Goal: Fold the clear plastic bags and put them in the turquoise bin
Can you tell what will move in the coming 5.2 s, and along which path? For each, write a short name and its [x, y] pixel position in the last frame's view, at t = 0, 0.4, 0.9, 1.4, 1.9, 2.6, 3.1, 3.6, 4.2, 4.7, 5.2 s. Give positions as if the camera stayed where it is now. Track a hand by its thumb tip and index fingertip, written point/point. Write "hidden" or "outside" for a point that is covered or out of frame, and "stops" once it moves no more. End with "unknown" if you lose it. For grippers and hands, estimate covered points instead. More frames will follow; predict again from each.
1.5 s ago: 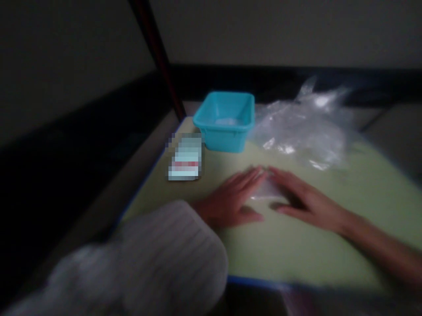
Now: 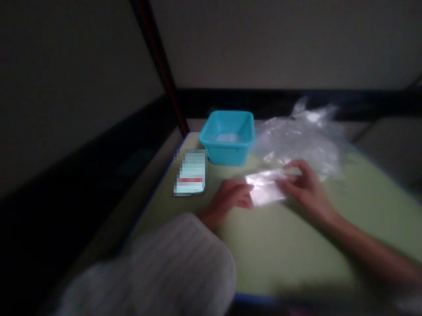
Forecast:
folded clear plastic bag: [267, 187] [269, 191] [273, 190] [273, 193] [335, 165] [276, 171] [273, 174] [271, 175] stops
turquoise plastic bin: [228, 137] [228, 137] [228, 137] [227, 137] [253, 139] [292, 172] stops
left hand: [255, 186]/[255, 193] [258, 195]/[256, 202] [224, 156]/[226, 155] [217, 150]/[221, 152] [216, 146]/[219, 149] [251, 169]/[258, 173] [251, 169]/[256, 173] stops
right hand: [277, 180]/[286, 169] [275, 190]/[288, 177] [281, 185]/[291, 178] [281, 185]/[290, 180] [339, 159]/[358, 143] [291, 162]/[289, 162] [275, 169]/[267, 167] [278, 165]/[269, 164] [283, 174]/[269, 180] [284, 181]/[270, 188] [283, 188]/[270, 194]

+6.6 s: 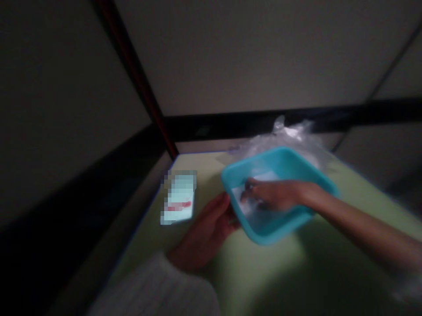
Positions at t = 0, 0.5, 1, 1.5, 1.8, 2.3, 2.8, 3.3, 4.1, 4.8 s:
folded clear plastic bag: [257, 196] [255, 194] [237, 170] [221, 162] stops
turquoise plastic bin: [277, 194] [276, 192] [236, 164] [218, 159] stops
clear plastic bag: hidden hidden hidden hidden hidden hidden [291, 171] [297, 168] [258, 236] [257, 232]
left hand: [233, 194]/[243, 196] [233, 193]/[240, 196] [211, 180]/[212, 179] [207, 178]/[204, 179] [209, 176]/[205, 178] [219, 188]/[219, 184] [236, 202]/[237, 200] [240, 205]/[240, 202] [219, 187]/[232, 192] [220, 188]/[231, 193]
right hand: [260, 208]/[243, 204] [262, 204]/[243, 205] [288, 161]/[278, 165] [290, 181]/[281, 176] [284, 181]/[280, 152] [278, 194]/[268, 160] [287, 181]/[297, 167] [320, 158]/[330, 154] [271, 191]/[265, 182] [267, 192]/[267, 177]

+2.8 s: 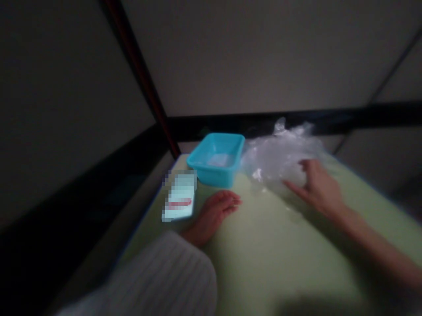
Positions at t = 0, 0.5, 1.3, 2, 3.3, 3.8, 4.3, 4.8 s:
clear plastic bag: [289, 171] [294, 169] [255, 234] [255, 231] [288, 239] [274, 231] [278, 239] [276, 239]
left hand: [234, 200]/[235, 198] [238, 203]/[239, 201] [219, 185]/[232, 191] [219, 187]/[230, 191] [227, 193]/[233, 197] [230, 216]/[222, 182] [235, 221]/[244, 216] [238, 223]/[245, 219]
right hand: [285, 181]/[294, 168] [316, 159]/[326, 156] [269, 191]/[264, 182] [266, 192]/[266, 177] [301, 174]/[280, 171] [291, 186]/[289, 168] [267, 254]/[255, 253] [261, 230]/[253, 232]

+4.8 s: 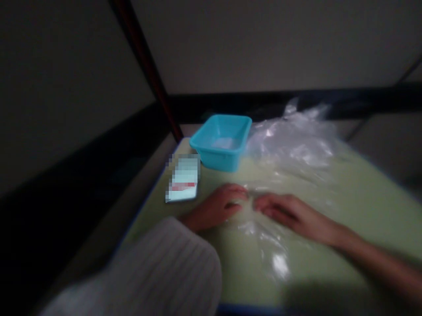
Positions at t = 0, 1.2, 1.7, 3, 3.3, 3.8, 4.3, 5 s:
left hand: [242, 206]/[249, 202] [265, 256]/[264, 204] [260, 262]/[263, 203] [261, 225]/[256, 191] [260, 226]/[254, 190] [269, 233]/[262, 195] [263, 233]/[260, 196] [275, 246]/[264, 196]
right hand: [266, 214]/[257, 215] [263, 257]/[249, 200] [298, 302]/[252, 232] [277, 196]/[272, 173] [281, 193]/[275, 171] [302, 251]/[271, 189] [320, 257]/[276, 194] [284, 260]/[269, 189]

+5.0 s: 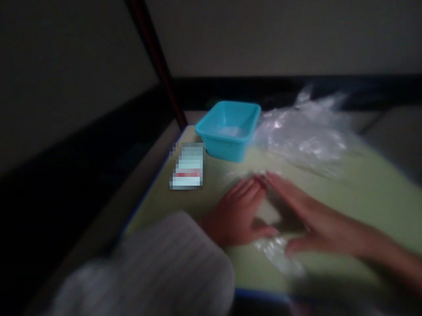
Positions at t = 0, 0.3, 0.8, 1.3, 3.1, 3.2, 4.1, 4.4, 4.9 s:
clear plastic bag: [282, 214] [282, 214] [281, 213] [281, 214] [279, 214] [279, 214] [277, 202] stops
left hand: [279, 236]/[270, 187] [283, 248]/[276, 197] [265, 248]/[263, 191] [269, 247]/[268, 195] [247, 200]/[243, 208] [243, 211]/[237, 219] [236, 216]/[246, 200] [262, 230]/[269, 234] [247, 215]/[243, 217]
right hand: [288, 251]/[277, 180] [289, 270]/[266, 192] [327, 240]/[303, 182] [275, 202]/[269, 173] unknown

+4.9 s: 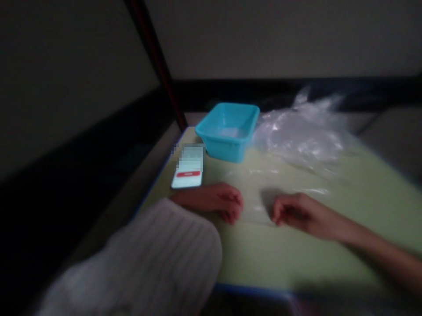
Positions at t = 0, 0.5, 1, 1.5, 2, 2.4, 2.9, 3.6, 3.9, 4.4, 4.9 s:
left hand: [247, 213]/[243, 216] [239, 206]/[240, 206] [242, 189]/[242, 192] [249, 194]/[256, 194] [250, 195]/[256, 197] [250, 195]/[256, 197] [249, 198]/[258, 197] [250, 199]/[257, 198] [251, 198]/[259, 193] [258, 202]/[264, 177] [253, 197]/[263, 179]
right hand: [278, 221]/[279, 226] [287, 199]/[284, 197] [280, 233]/[265, 192] [287, 181]/[279, 171] [293, 176]/[282, 165] [299, 175]/[294, 180] [282, 199]/[272, 171] [274, 214]/[263, 175] [277, 214]/[266, 175] [282, 217]/[273, 179] [299, 194]/[284, 172]

